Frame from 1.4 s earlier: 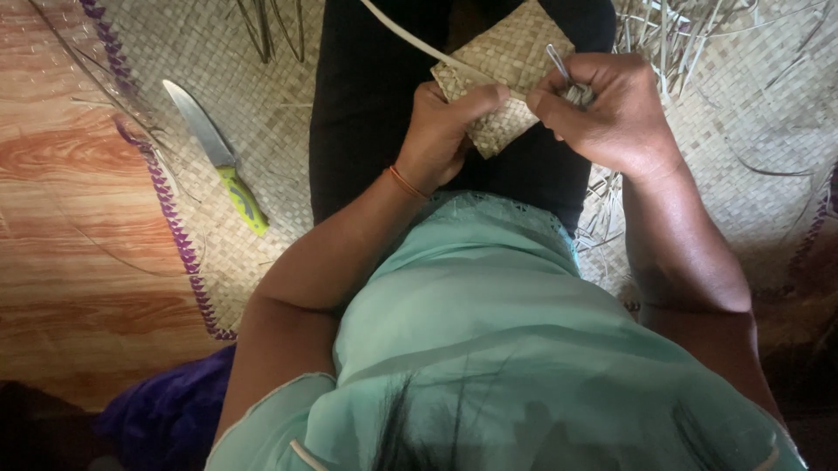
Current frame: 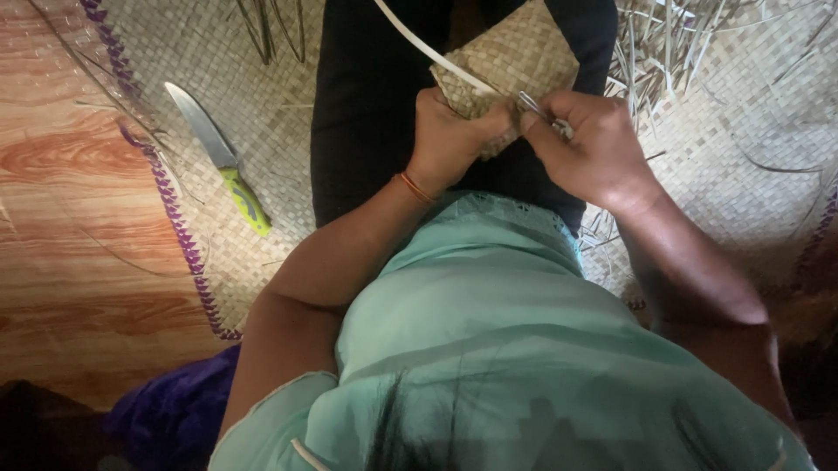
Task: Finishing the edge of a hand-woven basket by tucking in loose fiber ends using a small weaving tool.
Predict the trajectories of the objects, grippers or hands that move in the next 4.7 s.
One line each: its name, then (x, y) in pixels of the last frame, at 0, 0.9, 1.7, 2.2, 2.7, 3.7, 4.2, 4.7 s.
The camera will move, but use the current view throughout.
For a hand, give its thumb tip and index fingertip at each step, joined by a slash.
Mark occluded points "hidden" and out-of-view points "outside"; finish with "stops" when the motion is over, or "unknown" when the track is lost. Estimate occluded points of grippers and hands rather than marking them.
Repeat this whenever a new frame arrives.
metal weaving tool with wrapped handle: (550, 118) (647, 82) hidden hidden (554, 121) (545, 121) (532, 113) (528, 117)
long pale fiber strip: (432, 54) (432, 40) (419, 63) (418, 48) (424, 42) (421, 50) (426, 51) (431, 73)
left hand: (502, 109)/(500, 98) (496, 98)/(507, 100) (509, 116)/(511, 99) (502, 112)/(505, 106) (501, 106)/(502, 96) (508, 97)/(500, 99) (499, 107)/(499, 98) (393, 76)/(403, 36)
right hand: (532, 119)/(536, 130) (653, 108)/(638, 104) (584, 126)/(560, 113) (578, 127)/(547, 111) (547, 122)/(545, 119) (541, 114)/(536, 120) (539, 111)/(526, 116) (538, 120)/(537, 122)

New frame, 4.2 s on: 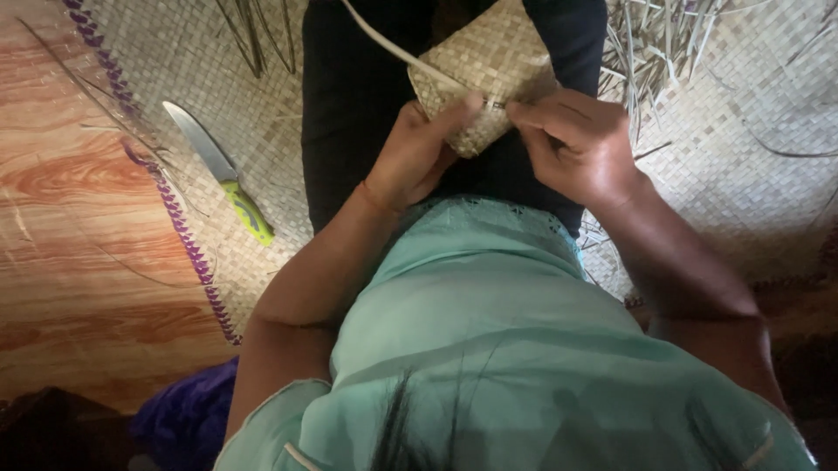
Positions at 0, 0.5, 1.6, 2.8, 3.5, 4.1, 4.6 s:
small woven basket: (484, 73) (488, 79) (506, 58) (497, 74) stops
metal weaving tool with wrapped handle: (517, 110) (514, 114) hidden (520, 113) (560, 113) stops
long pale fiber strip: (406, 56) (410, 79) (538, 121) (478, 104) (483, 111) (480, 110) hidden
left hand: (482, 106)/(484, 97) (373, 83)/(378, 44) (518, 138)/(528, 108) (469, 110)/(461, 109) (480, 119)/(477, 116) stops
right hand: (524, 108)/(510, 113) (525, 117)/(523, 119) (551, 117)/(544, 120) (527, 117)/(527, 112) (538, 122)/(531, 114) (542, 124)/(523, 115) (544, 126)/(523, 115)

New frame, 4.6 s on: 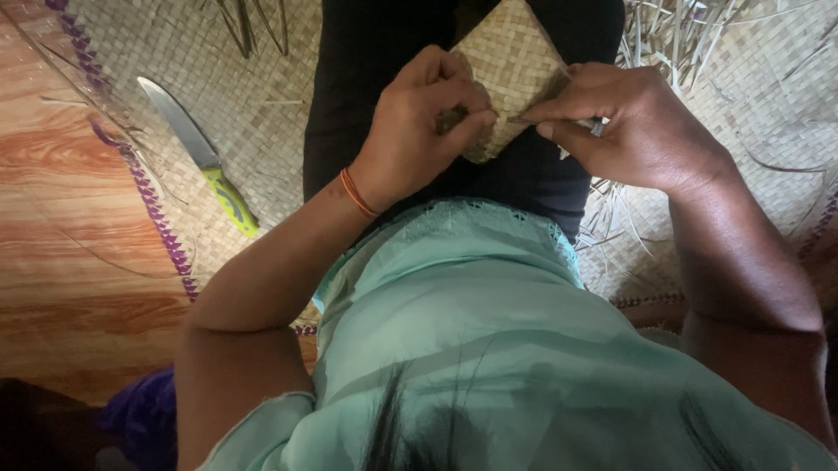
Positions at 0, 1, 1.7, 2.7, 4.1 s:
metal weaving tool with wrapped handle: (568, 123) (578, 116) (572, 122) (576, 126) (624, 88)
left hand: (488, 120)/(485, 119) (486, 129)/(485, 124) (479, 125)/(471, 125) (479, 124)/(470, 122) (506, 117)/(499, 108)
right hand: (552, 133)/(532, 121) (541, 122)/(541, 110) (515, 117)/(542, 123) (517, 121)/(546, 129) (562, 85)/(585, 90)

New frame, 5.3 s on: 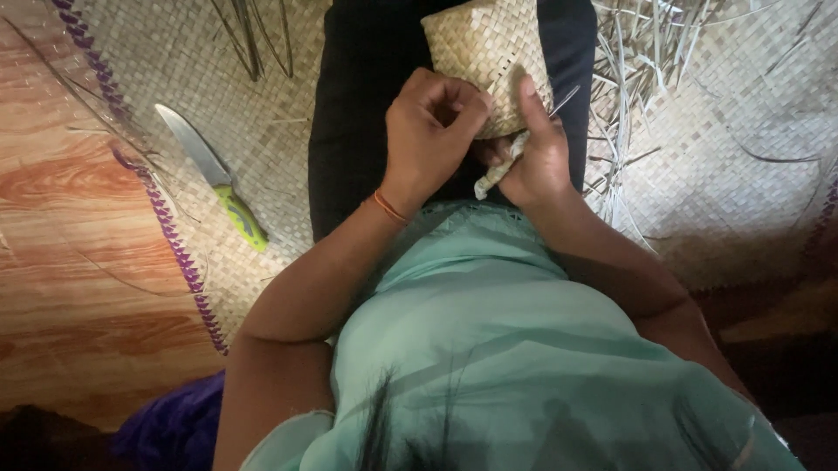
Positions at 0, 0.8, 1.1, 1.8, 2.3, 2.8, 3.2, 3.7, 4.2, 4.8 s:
right hand: (532, 88)/(498, 74) (524, 89)/(496, 81) (520, 85)/(498, 77) (513, 89)/(500, 83) (525, 91)/(508, 72) (528, 91)/(494, 76) (521, 92)/(486, 98) (515, 96)/(499, 105) (516, 96)/(498, 102) (517, 100)/(494, 111)

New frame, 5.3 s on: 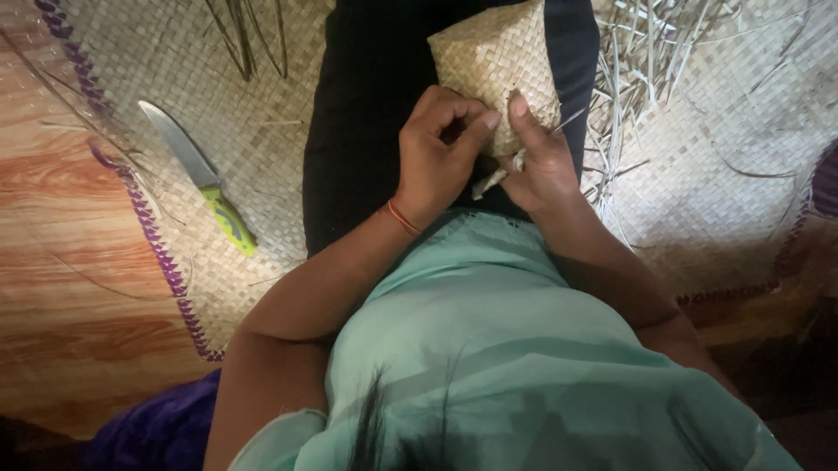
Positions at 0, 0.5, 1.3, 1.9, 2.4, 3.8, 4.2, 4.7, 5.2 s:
small woven basket: (496, 73) (500, 70) (507, 66) (505, 72) (502, 75) (500, 71) (498, 72) (497, 70) (510, 62)
long pale fiber strip: hidden hidden hidden (501, 113) hidden (464, 130) (466, 130) (478, 104) (470, 127)
left hand: (492, 121)/(486, 122) (493, 111)/(486, 115) (502, 107)/(492, 107) (497, 110)/(491, 119) (492, 114)/(488, 116) (488, 114)/(482, 117) (489, 112)/(485, 113) (478, 102)/(469, 106) (496, 152)/(480, 77)
right hand: (523, 106)/(500, 117) (524, 116)/(507, 121) (524, 109)/(516, 105) (522, 108)/(514, 114) (522, 111)/(514, 114) (511, 111)/(508, 110) (509, 114)/(504, 114) (504, 137)/(504, 129) (502, 110)/(502, 99)

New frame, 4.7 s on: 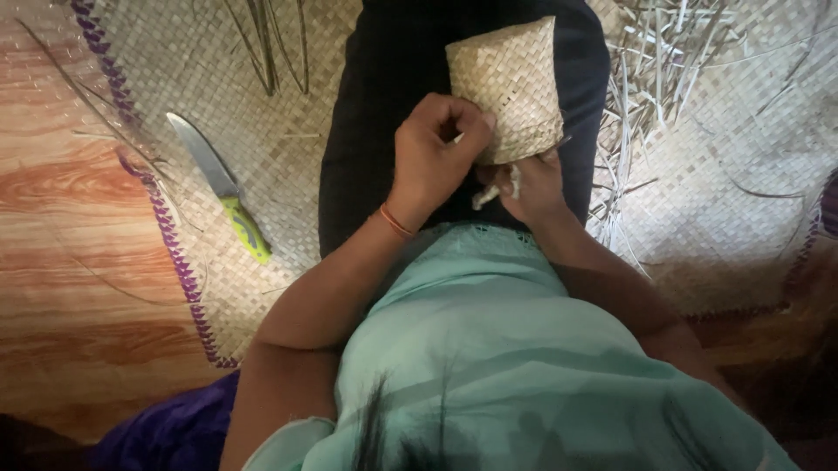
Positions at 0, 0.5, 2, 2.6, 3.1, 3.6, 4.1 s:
small woven basket: (507, 89) (519, 82) (534, 63) (558, 66) (559, 73) (557, 74) (566, 81)
metal weaving tool with wrapped handle: (515, 177) hidden (639, 121) hidden hidden hidden hidden
long pale fiber strip: (487, 122) (480, 143) (475, 82) (514, 146) stops
left hand: (488, 119)/(479, 123) (504, 168)/(490, 97) (536, 160)/(506, 23) (546, 141)/(543, 96) (556, 154)/(546, 115) (558, 160)/(546, 111) (557, 163)/(539, 126)
right hand: (512, 152)/(512, 145) (511, 126)/(511, 116) (612, 133)/(629, 111) (571, 116)/(559, 110) (567, 105)/(553, 100) (596, 143)/(582, 134) (610, 169)/(593, 155)

